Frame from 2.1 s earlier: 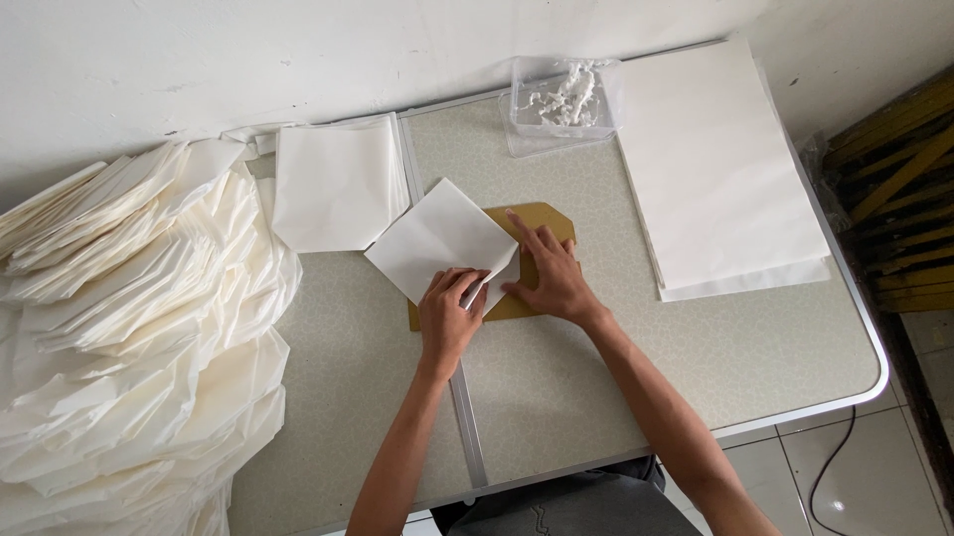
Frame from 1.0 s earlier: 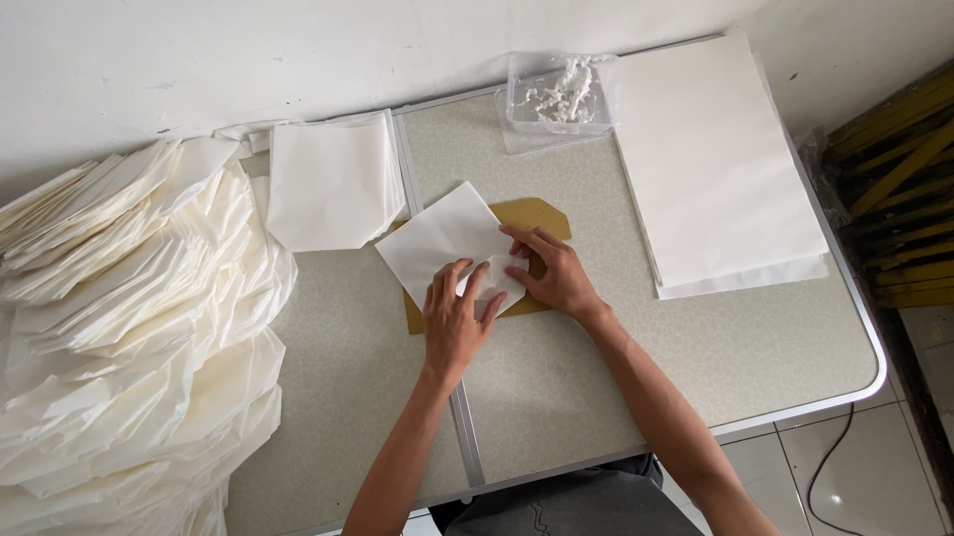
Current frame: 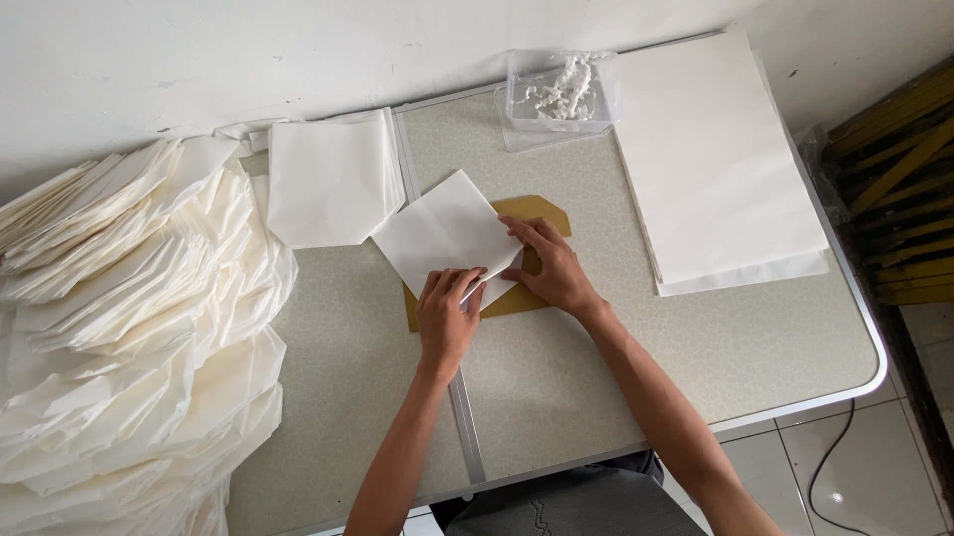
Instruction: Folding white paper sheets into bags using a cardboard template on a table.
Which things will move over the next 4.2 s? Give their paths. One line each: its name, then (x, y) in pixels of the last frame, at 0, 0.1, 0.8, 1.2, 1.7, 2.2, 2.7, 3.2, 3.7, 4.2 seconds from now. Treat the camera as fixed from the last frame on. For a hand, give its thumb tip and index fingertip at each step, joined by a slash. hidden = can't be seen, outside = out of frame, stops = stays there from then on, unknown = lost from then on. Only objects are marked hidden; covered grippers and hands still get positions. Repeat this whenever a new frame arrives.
folded white paper bag: (449, 243) (448, 242) (447, 243) (448, 244) (445, 245) (458, 294) stops
left hand: (483, 283)/(482, 268) (483, 283)/(484, 269) (483, 283)/(486, 271) (499, 291)/(494, 280) (503, 292)/(505, 254) (520, 287)/(497, 232) (525, 288)/(489, 226) (535, 292)/(489, 228) stops
right hand: (503, 271)/(502, 218) (517, 257)/(515, 215) (525, 251)/(524, 206) (513, 254)/(522, 208) (514, 246)/(521, 201) (516, 254)/(517, 205) (496, 233)/(500, 198) (515, 252)/(506, 223) stops

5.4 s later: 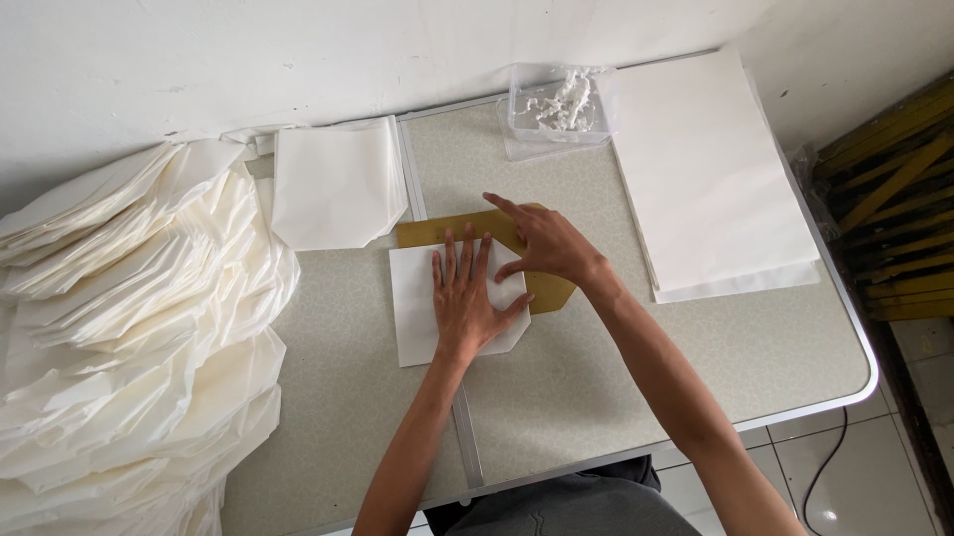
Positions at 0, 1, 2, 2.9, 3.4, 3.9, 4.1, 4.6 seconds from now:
right hand: (491, 278)/(485, 199) (507, 263)/(496, 189) (500, 242)/(504, 195) (489, 240)/(499, 190) (502, 280)/(503, 197) (493, 245)/(503, 191) (498, 237)/(505, 194) (492, 267)/(497, 200)

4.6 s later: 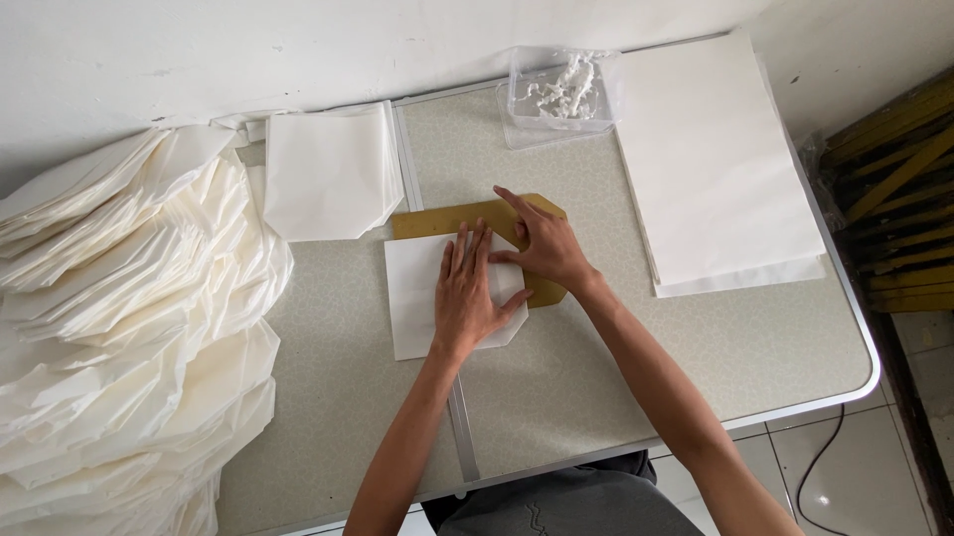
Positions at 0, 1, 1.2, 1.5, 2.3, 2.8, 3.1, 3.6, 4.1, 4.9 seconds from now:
right hand: (490, 261)/(496, 192) (495, 256)/(506, 177) (492, 276)/(500, 184) (491, 266)/(501, 179) (501, 257)/(505, 180) (486, 275)/(487, 184) (496, 264)/(495, 178) (486, 280)/(480, 191) (504, 252)/(490, 187) (486, 247)/(492, 183)

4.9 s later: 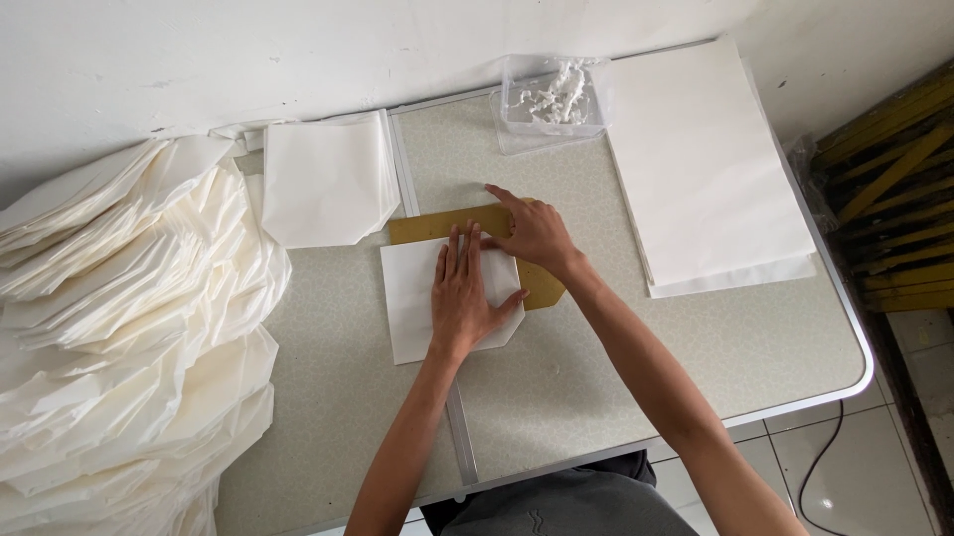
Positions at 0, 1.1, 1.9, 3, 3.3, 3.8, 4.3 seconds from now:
right hand: (482, 248)/(486, 185) (503, 280)/(492, 198) (499, 248)/(494, 194) (504, 247)/(498, 194) (500, 253)/(495, 201) (495, 272)/(494, 204) (497, 254)/(496, 199)

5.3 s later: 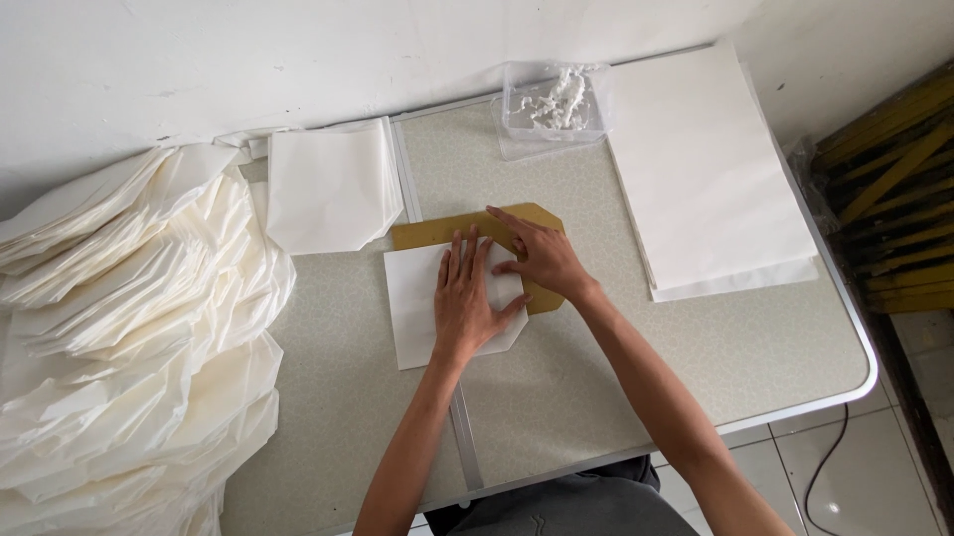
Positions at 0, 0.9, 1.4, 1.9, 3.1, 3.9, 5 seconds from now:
folded white paper bag: (455, 304) (455, 303) (455, 304) (456, 305) (456, 300) (454, 304) (511, 289)
left hand: (534, 302)/(491, 241) (531, 300)/(491, 239) (533, 302)/(488, 239) (533, 305)/(484, 237) (533, 300)/(494, 238) (481, 281)/(491, 251) (451, 265)/(443, 256)
right hand: (491, 272)/(488, 211) (505, 279)/(492, 219) (489, 275)/(493, 217) (492, 244)/(506, 198) (503, 276)/(501, 218) (538, 229)/(540, 196) (562, 221)/(562, 188)

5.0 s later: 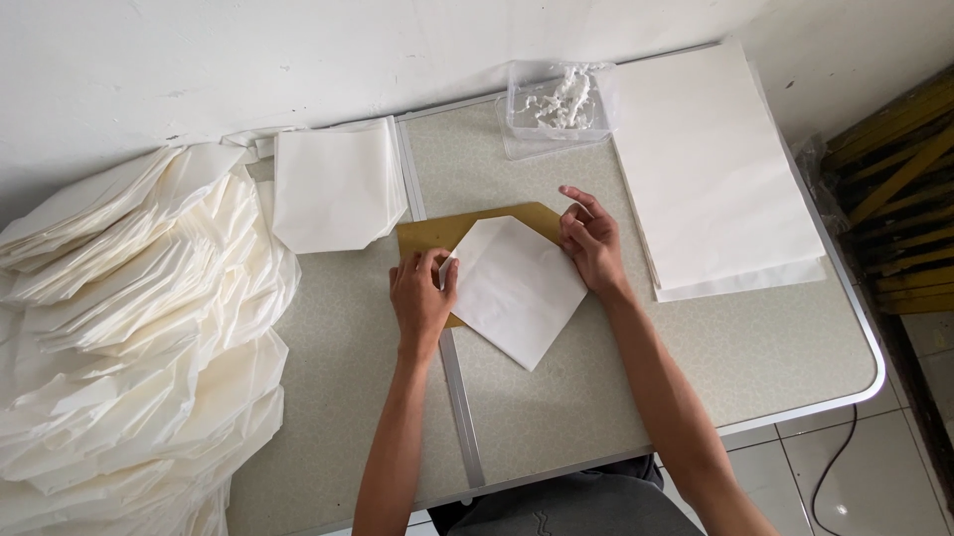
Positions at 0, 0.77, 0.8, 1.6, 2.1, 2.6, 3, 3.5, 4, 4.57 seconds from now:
folded white paper bag: (514, 287) (533, 253) (535, 257) (539, 263) (548, 284) stops
left hand: (454, 263)/(447, 255) (497, 290)/(478, 245) (498, 294)/(480, 246) (506, 306)/(472, 236) (505, 298)/(470, 230) (505, 297)/(464, 224) (503, 295)/(467, 234) stops
right hand: (566, 220)/(565, 186) (517, 261)/(507, 232) (518, 259)/(509, 230) (468, 277)/(482, 202) (479, 279)/(480, 216) (478, 253)/(490, 192) (487, 283)/(494, 206) (491, 238)/(502, 179) (476, 276)/(488, 194) (478, 239)/(494, 185)

